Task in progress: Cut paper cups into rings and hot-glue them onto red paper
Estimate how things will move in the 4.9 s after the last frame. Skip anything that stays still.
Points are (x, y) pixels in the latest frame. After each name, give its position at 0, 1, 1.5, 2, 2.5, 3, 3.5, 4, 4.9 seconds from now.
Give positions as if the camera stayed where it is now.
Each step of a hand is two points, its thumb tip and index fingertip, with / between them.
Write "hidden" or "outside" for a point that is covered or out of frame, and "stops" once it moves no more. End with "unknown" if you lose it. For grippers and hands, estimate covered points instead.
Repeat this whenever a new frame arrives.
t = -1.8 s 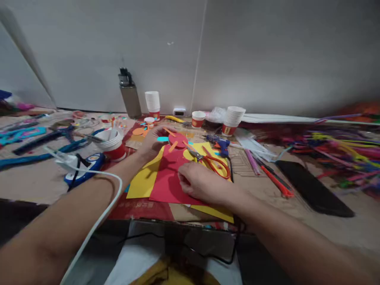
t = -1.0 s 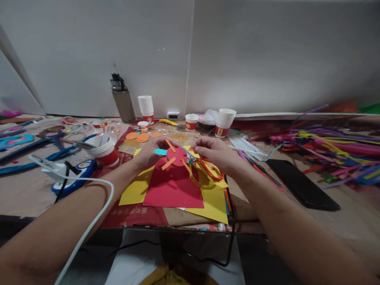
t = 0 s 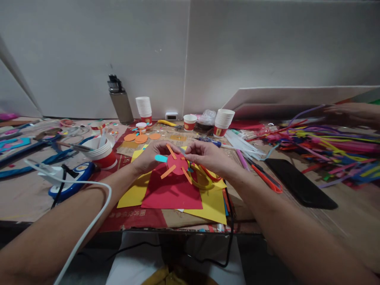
paper cup turtle craft with orange and teal strips: (177, 163) (177, 162) (178, 142) (183, 148) (182, 148) (183, 149) (183, 146) (179, 146) (174, 154)
left hand: (175, 160)/(176, 153) (177, 162)/(178, 152) (176, 146)/(173, 146) (179, 150)/(177, 150) (179, 148)/(175, 149) (179, 149)/(176, 148) (181, 149)/(178, 154) (176, 143)/(175, 145) (176, 150)/(167, 154)
right hand: (184, 157)/(187, 156) (185, 152)/(187, 149) (195, 136)/(193, 142) (185, 151)/(187, 146) (190, 144)/(191, 146) (185, 150)/(188, 156) (187, 147)/(185, 149) (190, 142)/(191, 146) (239, 158)/(239, 153)

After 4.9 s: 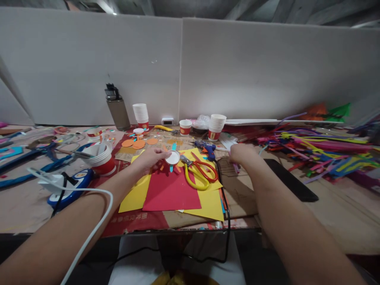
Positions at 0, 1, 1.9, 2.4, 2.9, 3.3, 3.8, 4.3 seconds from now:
paper cup turtle craft with orange and teal strips: (172, 158) (168, 170) stops
pink marker pen: (235, 165) (190, 146) (187, 149) (194, 146) (197, 150) (203, 144) stops
clear marker cap: (237, 172) (183, 157) (178, 158) (184, 156) (173, 152) (183, 185) (182, 189) (181, 190)
left hand: (174, 153)/(166, 158) (187, 159)/(184, 166) (183, 158)/(182, 166) (188, 154)/(187, 163) (174, 148)/(175, 148) (186, 187)/(186, 184) (187, 194)/(189, 189) (166, 162)/(154, 167)
right hand: (232, 160)/(232, 155) (185, 152)/(185, 150) (195, 137)/(192, 142) (199, 132)/(196, 139) (201, 133)/(202, 141) (200, 137)/(205, 136) (199, 139)/(201, 139) (202, 137)/(203, 138)

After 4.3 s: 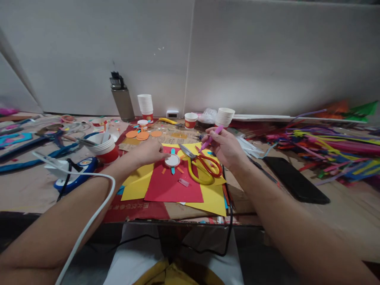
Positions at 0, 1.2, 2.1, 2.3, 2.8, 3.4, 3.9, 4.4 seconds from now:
paper cup turtle craft with orange and teal strips: (172, 162) (192, 140) (189, 143) (186, 141) (185, 141) (186, 144) stops
pink marker pen: (211, 138) (211, 136) (208, 140) (213, 135) (232, 125) (206, 145) stops
left hand: (170, 155)/(158, 159) (182, 141)/(172, 145) (185, 144)/(187, 142) (181, 140)/(182, 142) (181, 140)/(179, 143) (183, 142)/(183, 145) (184, 142)/(184, 147) (185, 143)/(185, 148)
right hand: (209, 130)/(209, 131) (197, 139)/(205, 142) (195, 142)/(201, 144) (198, 138)/(202, 140) (234, 115)/(218, 125) (194, 143)/(193, 141) (192, 145)/(190, 141) (191, 146)/(189, 143)

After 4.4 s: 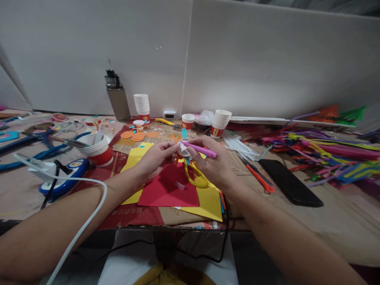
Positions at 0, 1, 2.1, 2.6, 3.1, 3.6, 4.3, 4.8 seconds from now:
paper cup turtle craft with orange and teal strips: (185, 148) (185, 148) (185, 148) (185, 147) (184, 146) (183, 143) (181, 141) (181, 139)
left hand: (181, 145)/(181, 150) (182, 145)/(182, 150) (181, 145)/(181, 151) (180, 145)/(180, 150) (179, 144)/(179, 149) (178, 143)/(179, 146) (175, 140)/(177, 142) (174, 138)/(175, 141)
right hand: (187, 149)/(185, 145) (187, 150)/(186, 146) (188, 150)/(186, 150) (188, 152)/(188, 153) (187, 152)/(188, 154) (188, 153)/(188, 154) (189, 152)/(189, 152) (191, 150)/(191, 150)

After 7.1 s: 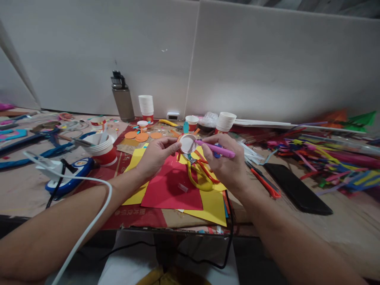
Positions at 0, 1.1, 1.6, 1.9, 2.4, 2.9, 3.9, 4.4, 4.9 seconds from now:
pink marker pen: (216, 149) (215, 151) (213, 155) (210, 156) (221, 146) (215, 148) (216, 147) (216, 148) (213, 154)
left hand: (182, 143)/(184, 143) (186, 148)/(187, 149) (186, 149)/(188, 150) (187, 149)/(188, 151) (179, 141)/(180, 144) (179, 142)/(179, 145) (182, 143)/(175, 148) (178, 142)/(183, 141) (179, 142)/(183, 144)
right hand: (202, 145)/(203, 146) (199, 146)/(200, 147) (197, 150)/(197, 149) (195, 152)/(194, 150) (207, 141)/(205, 138) (203, 144)/(200, 139) (204, 142)/(202, 139) (204, 144)/(202, 138) (199, 149)/(197, 143)

